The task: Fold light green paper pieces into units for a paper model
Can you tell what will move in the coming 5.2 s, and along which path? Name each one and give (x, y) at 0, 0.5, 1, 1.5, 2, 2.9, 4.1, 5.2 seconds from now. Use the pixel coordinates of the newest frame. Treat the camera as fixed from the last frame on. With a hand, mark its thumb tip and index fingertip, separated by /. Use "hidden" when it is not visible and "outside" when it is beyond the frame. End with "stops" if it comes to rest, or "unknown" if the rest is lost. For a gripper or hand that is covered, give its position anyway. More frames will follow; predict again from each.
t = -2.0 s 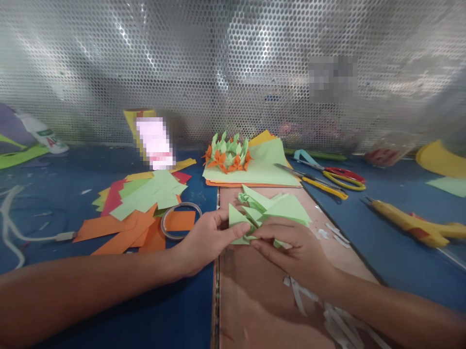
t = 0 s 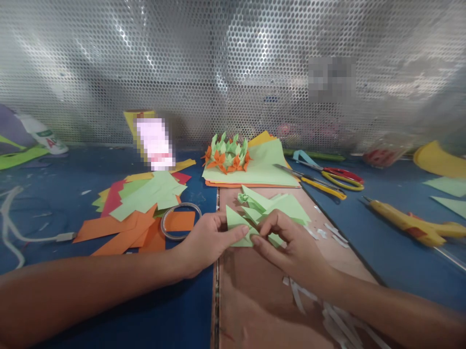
light green folded paper piece: (240, 225) (241, 226) (243, 227) (242, 224) (243, 223) (247, 232) (247, 221) (247, 230)
left hand: (252, 229)/(254, 230) (252, 230)/(254, 233) (256, 238)/(258, 236) (255, 237)/(254, 233) (256, 237)/(255, 223) (257, 246)/(251, 221) (247, 219)/(243, 220) (252, 229)/(248, 223)
right hand: (257, 237)/(264, 242) (255, 236)/(261, 236) (256, 237)/(266, 246) (256, 232)/(262, 239) (255, 238)/(271, 254) (253, 235)/(273, 257) (264, 218)/(256, 211) (266, 223)/(263, 221)

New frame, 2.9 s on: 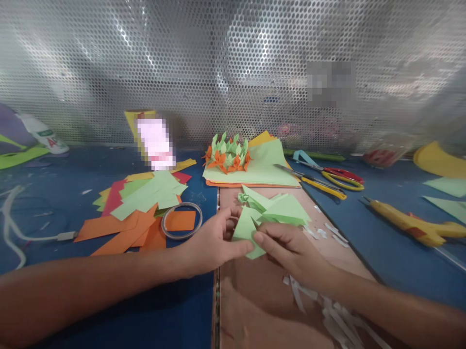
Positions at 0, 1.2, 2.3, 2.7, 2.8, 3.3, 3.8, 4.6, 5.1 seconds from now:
light green folded paper piece: (248, 232) (248, 221) (248, 230) (246, 234) (246, 234) (246, 238) (246, 240) (247, 239) (245, 236)
left hand: (258, 245)/(252, 220) (248, 219)/(244, 219) (252, 229)/(249, 222) (252, 224)/(245, 229) (252, 224)/(246, 230) (254, 228)/(254, 236) (255, 227)/(260, 240) (265, 249)/(262, 243) (261, 242)/(256, 240)
right hand: (254, 234)/(274, 256) (265, 218)/(257, 211) (267, 222)/(264, 221) (265, 231)/(262, 229) (264, 233)/(263, 231) (260, 238)/(261, 238) (261, 238)/(261, 240) (258, 240)/(261, 244) (261, 236)/(258, 236)

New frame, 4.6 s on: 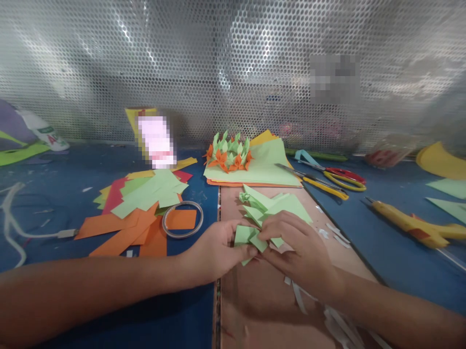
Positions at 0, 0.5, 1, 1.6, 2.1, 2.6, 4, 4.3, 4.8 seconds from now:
left hand: (267, 249)/(264, 243) (263, 241)/(257, 240) (266, 240)/(258, 235) (269, 240)/(262, 233) (262, 236)/(257, 231) (258, 231)/(256, 227) (257, 239)/(249, 237) (256, 235)/(247, 232) (258, 234)/(250, 233)
right hand: (259, 239)/(263, 244) (263, 236)/(260, 235) (262, 235)/(258, 238) (260, 244)/(257, 243) (264, 244)/(254, 236) (269, 241)/(252, 236) (257, 230)/(262, 241) stops

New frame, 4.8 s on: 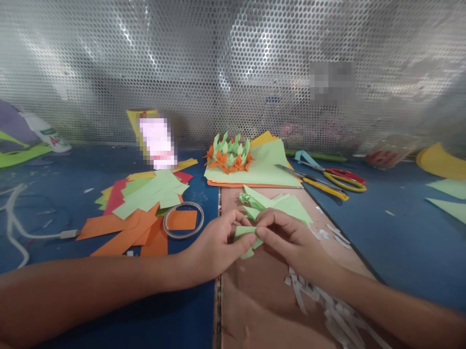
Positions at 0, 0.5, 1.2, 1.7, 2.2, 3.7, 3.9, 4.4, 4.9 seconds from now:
light green folded paper piece: (248, 238) (247, 234) (250, 232) (248, 236) (248, 225) (246, 228) stops
left hand: (258, 235)/(250, 234) (259, 228)/(253, 230) (261, 238)/(257, 227) (259, 240)/(253, 237) (258, 227)/(254, 226) (255, 223)/(256, 226) (255, 221)/(256, 227) (253, 218)/(254, 225) (256, 226)/(254, 227)
right hand: (258, 228)/(262, 238) (260, 227)/(260, 235) (260, 226)/(263, 234) (255, 233)/(263, 243) (255, 234)/(261, 234) (258, 236)/(259, 229) stops

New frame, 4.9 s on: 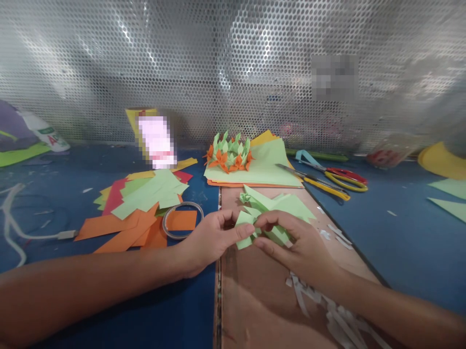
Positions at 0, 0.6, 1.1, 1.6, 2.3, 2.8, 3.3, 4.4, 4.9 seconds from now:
light green folded paper piece: (246, 229) (247, 230) (250, 230) (251, 233) (247, 232) (245, 220) (248, 233) (254, 236) (254, 237)
left hand: (257, 227)/(255, 228) (256, 226)/(256, 224) (258, 227)/(256, 228) (259, 232)/(257, 230) (256, 232)/(255, 236) (260, 232)/(254, 216) (264, 250)/(260, 226) (261, 248)/(259, 232) (257, 247)/(258, 240)
right hand: (259, 235)/(259, 229) (261, 232)/(256, 233) (264, 225)/(263, 228) (265, 226)/(266, 230) (261, 232)/(260, 230) (260, 229)/(263, 220) (264, 238)/(254, 230) (263, 231)/(262, 235) (261, 230)/(267, 238)

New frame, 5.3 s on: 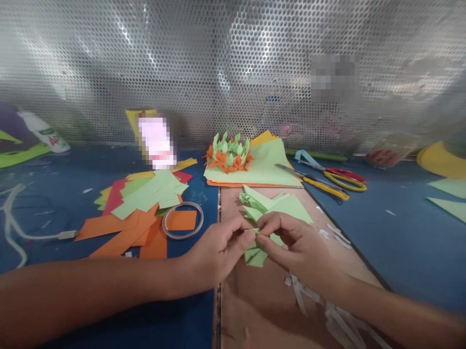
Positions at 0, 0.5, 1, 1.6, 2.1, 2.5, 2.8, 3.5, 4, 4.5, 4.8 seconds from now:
light green folded paper piece: (254, 247) (256, 254) (259, 235) (261, 232) (263, 232) (263, 234) (265, 234) (257, 224) (250, 222) (249, 225) (247, 230)
left hand: (257, 236)/(253, 246) (256, 240)/(250, 253) (255, 229)/(259, 236) (258, 239)/(255, 232) (258, 239)/(253, 235) (257, 237)/(249, 237) (258, 240)/(247, 239) (255, 228)/(244, 233) (255, 228)/(249, 222) (255, 225)/(259, 222) (255, 226)/(257, 229)
right hand: (259, 235)/(265, 242) (261, 237)/(270, 234) (260, 233)/(265, 229) (262, 228)/(264, 237) (262, 228)/(262, 236) (260, 231)/(260, 237) (259, 235)/(261, 234) (273, 225)/(271, 213) (262, 231)/(253, 226) (265, 229)/(263, 230) (262, 233)/(256, 235)

